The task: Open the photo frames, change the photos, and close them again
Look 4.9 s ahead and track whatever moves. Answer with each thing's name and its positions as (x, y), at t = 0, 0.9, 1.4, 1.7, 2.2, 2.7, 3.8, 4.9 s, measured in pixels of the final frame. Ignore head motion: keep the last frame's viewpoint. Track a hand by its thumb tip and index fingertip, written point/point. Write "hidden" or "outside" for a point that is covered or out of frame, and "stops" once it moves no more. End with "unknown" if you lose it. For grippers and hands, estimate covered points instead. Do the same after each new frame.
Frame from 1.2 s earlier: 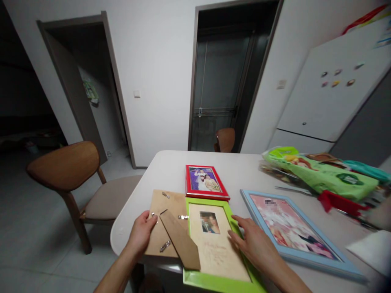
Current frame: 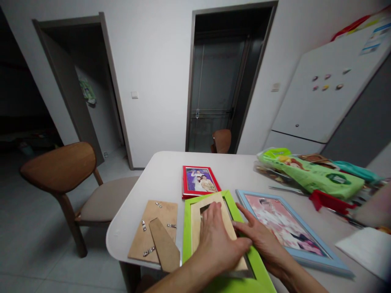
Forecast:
brown backing board with stand: (157, 230) (157, 230) (157, 230) (157, 230) (157, 230) (157, 230) (171, 230) (217, 236)
blue photo of a woman with cream back: (216, 234) (184, 234) (184, 234) (182, 230) (217, 232) (219, 237) (218, 238) hidden
left hand: (243, 240)/(219, 203) (163, 230)/(167, 215) (170, 253)/(177, 231) (180, 261)/(192, 234) (199, 235)/(192, 215) (208, 282)/(210, 250) (162, 264)/(162, 233) (210, 267)/(213, 251)
right hand: (233, 218)/(235, 204) (237, 228)/(234, 219) (209, 228)/(207, 219) (195, 221)/(189, 215) (226, 218)/(221, 206) (230, 217)/(220, 212) (188, 261)/(176, 233) (239, 267)/(225, 243)

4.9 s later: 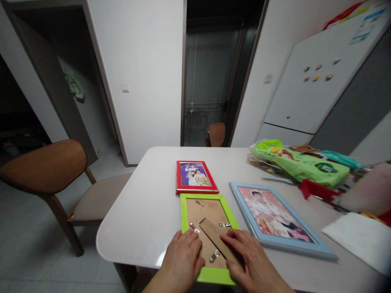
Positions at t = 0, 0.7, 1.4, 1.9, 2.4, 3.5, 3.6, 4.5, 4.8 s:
lime green photo frame: (210, 233) (211, 233) (210, 234) (210, 234) (210, 234) (258, 213) (251, 209) (271, 211) (275, 212)
brown backing board with stand: (210, 231) (210, 232) (210, 232) (209, 232) (209, 233) (252, 211) hidden hidden hidden
blue photo of a woman with cream back: hidden hidden hidden hidden hidden (261, 213) (254, 209) (271, 209) (275, 210)
left hand: (203, 262)/(206, 246) (215, 292)/(206, 253) (215, 292)/(204, 260) outside/(204, 263) outside/(202, 269) (234, 234)/(231, 201) (233, 227)/(220, 193) (253, 231)/(242, 209) (193, 197)/(187, 181)
right hand: (231, 261)/(218, 237) (232, 229)/(225, 227) (222, 265)/(209, 258) (195, 240)/(193, 238) (200, 201)/(201, 204) unknown

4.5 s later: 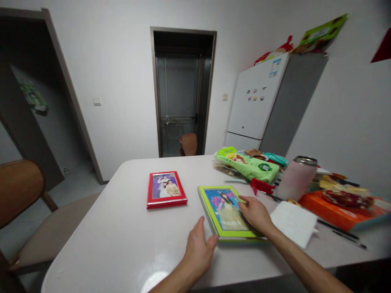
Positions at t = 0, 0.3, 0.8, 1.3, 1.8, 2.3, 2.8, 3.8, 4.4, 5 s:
large red photo frame: (166, 187) (166, 187) (178, 195) (165, 246) (171, 248) (172, 247) (169, 248) (169, 248) (168, 249) (168, 253)
brown backing board with stand: hidden hidden hidden (166, 240) (170, 246) (171, 245) (168, 246) (167, 246) (167, 246) (135, 239)
purple couple photo with cream back: (166, 186) (166, 186) (177, 193) hidden hidden hidden hidden hidden hidden (170, 250)
left hand: (211, 234)/(203, 215) (161, 210)/(156, 195) (169, 219)/(166, 205) (157, 239)/(151, 211) (145, 256)/(143, 227) (149, 254)/(145, 224) (147, 253)/(143, 225) (148, 253)/(144, 226) (147, 253)/(143, 226) (120, 231)/(122, 238)
right hand: (237, 202)/(234, 197) (185, 195)/(187, 192) (194, 195)/(193, 194) outside/(161, 274) outside/(139, 285) (186, 233)/(183, 231) (164, 236)/(160, 235) (171, 250)/(161, 241) (173, 254)/(168, 241) (166, 234)/(165, 221)

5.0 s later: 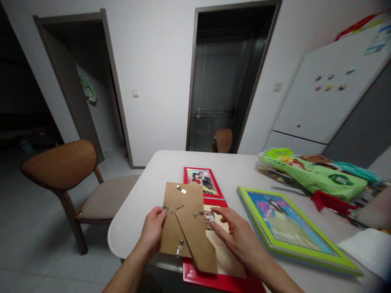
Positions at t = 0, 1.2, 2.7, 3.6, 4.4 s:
large red photo frame: (216, 243) (226, 238) (221, 241) stops
brown backing board with stand: (184, 221) (157, 227) stops
purple couple photo with cream back: (219, 240) (222, 233) (186, 232) (229, 236) (219, 236)
left hand: (169, 210)/(169, 216) (234, 241)/(216, 210) (190, 271)/(197, 233) (206, 255)/(204, 229) (168, 265)/(169, 230)
right hand: (215, 224)/(211, 212) (240, 219)/(239, 202) (201, 225)/(196, 215) (235, 220)/(226, 209) (205, 228)/(202, 219)

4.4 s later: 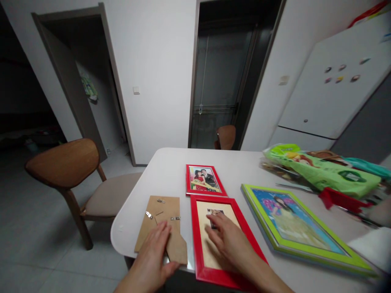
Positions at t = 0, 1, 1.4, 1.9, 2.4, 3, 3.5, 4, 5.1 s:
large red photo frame: (225, 238) (224, 238) (221, 237) (225, 237) (225, 237) (224, 236) (224, 238) (224, 238) (258, 230)
brown backing board with stand: (160, 225) (223, 235) (221, 235) (225, 234) (226, 234) (224, 234) (223, 235) (223, 236) (258, 214)
left hand: (171, 264)/(172, 228) (222, 278)/(214, 240) (224, 283)/(213, 242) outside/(224, 245) outside/(223, 245) outside/(220, 245) outside/(218, 246) outside/(218, 249) (258, 276)/(248, 260)
right hand: (209, 227)/(205, 218) (250, 266)/(238, 245) (241, 250)/(233, 236) (241, 231)/(235, 220) (243, 231)/(237, 229) (240, 279)/(226, 272) (210, 229)/(201, 226) (212, 222)/(203, 220) (237, 234)/(226, 242)

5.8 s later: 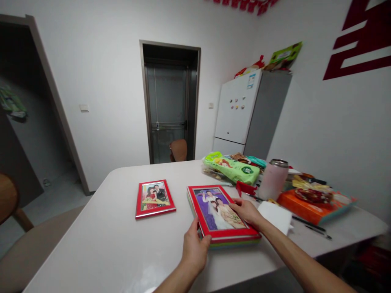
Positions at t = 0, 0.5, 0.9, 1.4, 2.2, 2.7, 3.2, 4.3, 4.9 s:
small red frame with wedding photo: (155, 198) (155, 197) (157, 235) (156, 220) (147, 243) (152, 244) (149, 244) (151, 245) (153, 245)
left hand: (209, 235)/(204, 214) (164, 219)/(161, 205) outside/(160, 260) (148, 257)/(143, 232) (122, 290)/(122, 262) (129, 264)/(126, 241) stops
right hand: (228, 203)/(224, 203) (194, 225)/(187, 216) (176, 243)/(178, 222) (175, 235)/(175, 215) (163, 268)/(160, 253) (166, 234)/(163, 236) (151, 261)/(146, 260) (146, 219)/(148, 220) (151, 250)/(151, 241)

